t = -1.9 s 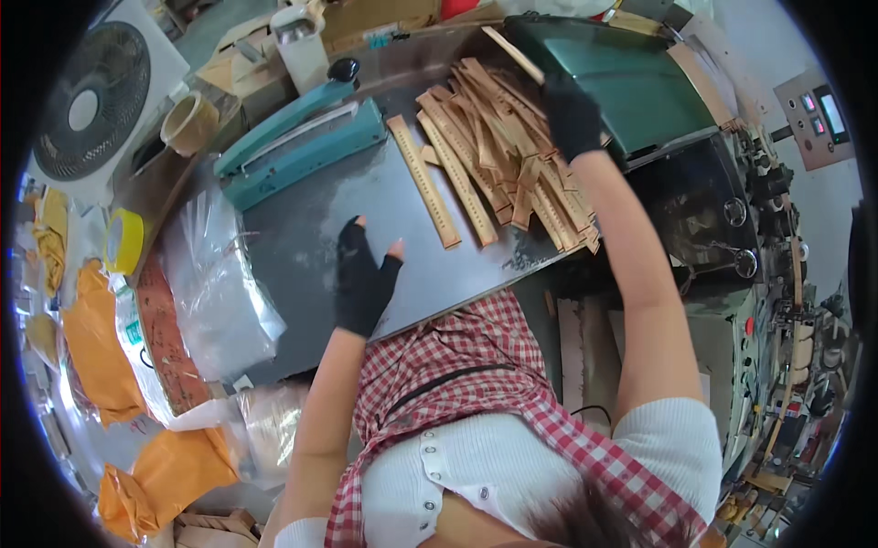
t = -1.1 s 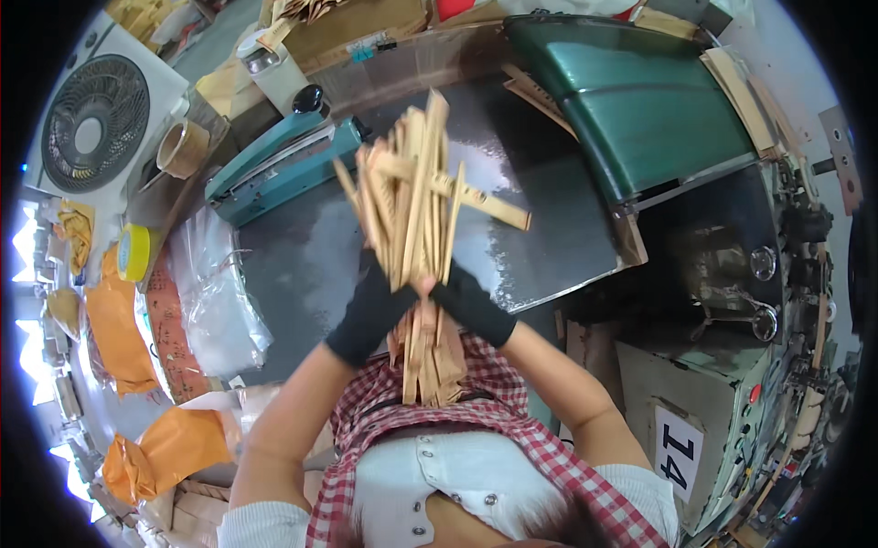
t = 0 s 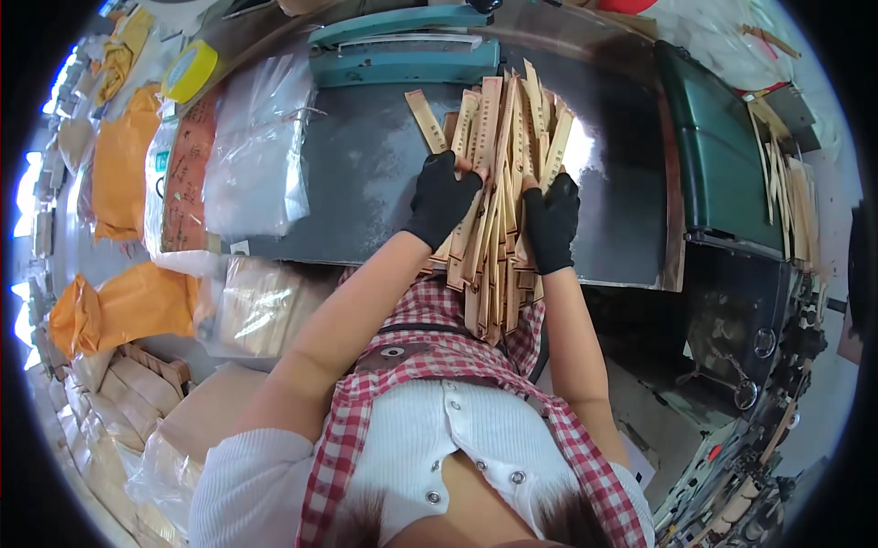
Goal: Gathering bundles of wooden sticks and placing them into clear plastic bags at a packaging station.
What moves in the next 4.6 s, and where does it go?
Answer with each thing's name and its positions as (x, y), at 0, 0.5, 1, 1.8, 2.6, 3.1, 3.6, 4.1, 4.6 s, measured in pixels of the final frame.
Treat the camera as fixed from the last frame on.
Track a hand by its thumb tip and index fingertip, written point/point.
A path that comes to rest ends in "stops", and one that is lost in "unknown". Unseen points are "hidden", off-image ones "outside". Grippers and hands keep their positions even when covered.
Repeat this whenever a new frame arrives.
bundle of paper-wrapped wooden sticks: (498, 192) (473, 188) stops
brown paper stick sleeve: hidden hidden (553, 166) (690, 368) (739, 406) (464, 162) (489, 30) hidden hidden
left hand: (478, 172)/(462, 168) (390, 157)/(388, 153) (365, 157)/(348, 150) (387, 173)/(373, 162) (360, 163)/(367, 168) (449, 208)/(471, 196) (332, 137)/(350, 132) (361, 219)/(350, 208) (422, 185)/(404, 167)
right hand: (528, 179)/(557, 172) (571, 208)/(581, 195) (543, 201)/(562, 199) (687, 403)/(690, 405) (697, 417)/(706, 415) (444, 257)/(463, 225) (619, 162)/(621, 155) (743, 3)/outside (540, 181)/(563, 158)

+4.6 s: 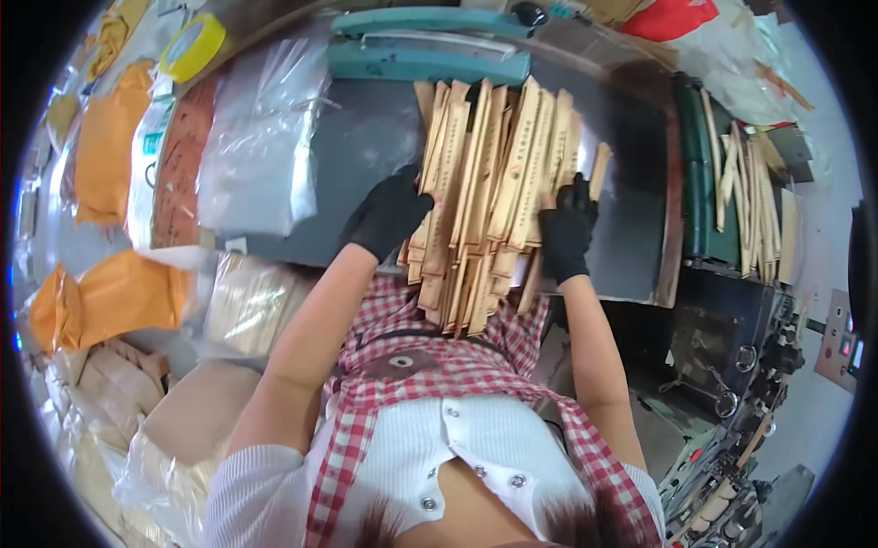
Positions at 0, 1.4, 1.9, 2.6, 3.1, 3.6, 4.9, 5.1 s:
bundle of paper-wrapped wooden sticks: (487, 199) (465, 217) (467, 214) (468, 207) (470, 202) (472, 212) (449, 213) (447, 217)
left hand: (430, 196)/(411, 175) (394, 211)/(387, 180) (398, 209)/(382, 206) (426, 208)/(409, 178) (442, 205)/(433, 186) (417, 232)/(419, 219) (376, 226)/(361, 214) (368, 212)/(357, 205)
right hand: (546, 197)/(569, 175) (582, 196)/(598, 179) (543, 214)/(558, 194) (540, 209)/(556, 189) (531, 191)/(545, 173) (480, 207)/(479, 218) (474, 218)/(494, 195) (461, 220)/(484, 193)

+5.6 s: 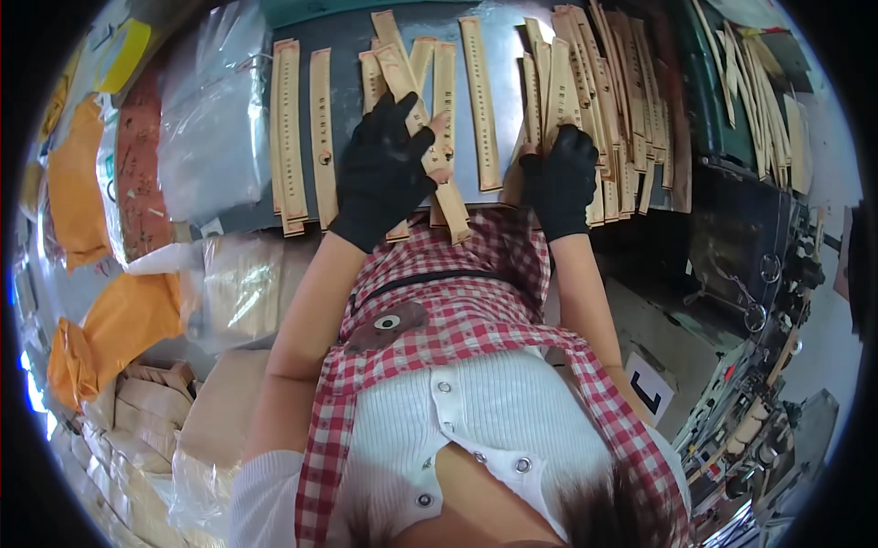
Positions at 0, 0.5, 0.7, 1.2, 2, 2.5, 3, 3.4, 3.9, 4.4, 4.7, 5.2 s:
bundle of paper-wrapped wooden sticks: (446, 126) (462, 126) (450, 132) (435, 132) (468, 123) (445, 122) (446, 112) (457, 109) (491, 112) (483, 107) (480, 108) (473, 109)
left hand: (438, 166)/(431, 123) (462, 145)/(448, 89) (454, 155)/(447, 104) (472, 171)/(472, 110) (474, 153)/(482, 96) (485, 140)/(504, 98) (448, 132)/(465, 111) (435, 141)/(444, 123) (497, 142)/(524, 98) (487, 134)/(506, 89) unknown
right hand: (531, 149)/(559, 128) (493, 132)/(512, 118) (537, 136)/(553, 126) (557, 150)/(568, 138) (535, 109)/(575, 85) (596, 100)/(628, 90) (584, 113)/(588, 102) (559, 122)/(583, 101) (607, 93)/(633, 86) (593, 108)/(609, 91) (620, 104)/(639, 87) (599, 94)/(589, 88)

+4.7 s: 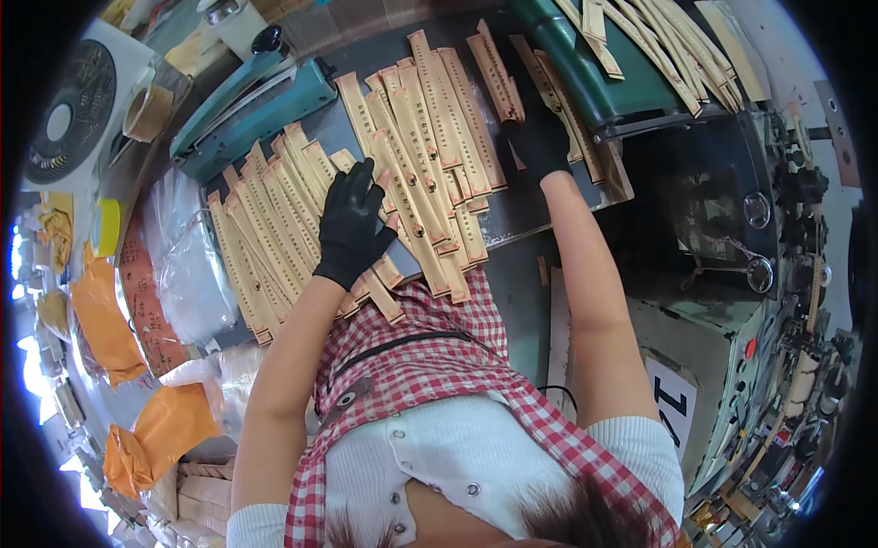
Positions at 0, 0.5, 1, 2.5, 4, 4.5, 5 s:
bundle of paper-wrapped wooden sticks: (372, 194) (365, 198) (365, 197) (370, 181) (362, 194) (333, 203) (343, 282)
right hand: (514, 119)/(528, 90) (465, 130)/(463, 126) (503, 111)/(526, 92) (640, 26)/(668, 30) (477, 111)/(514, 91) (344, 188)/(363, 153) (349, 253)/(371, 224)

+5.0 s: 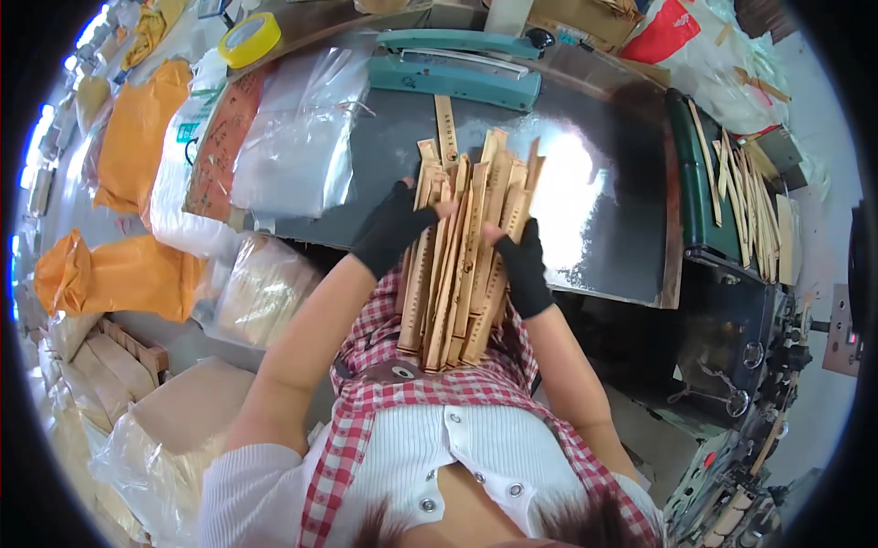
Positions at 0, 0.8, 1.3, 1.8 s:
bundle of paper-wrapped wooden sticks: (460, 247) (474, 158) (506, 133) (507, 127)
left hand: (449, 206)/(435, 182) (480, 196)/(438, 120) (527, 209)/(470, 84) (522, 158)/(459, 35)
right hand: (489, 227)/(505, 218) (477, 208)/(473, 152) (469, 193)/(501, 124) (478, 189)/(539, 91)

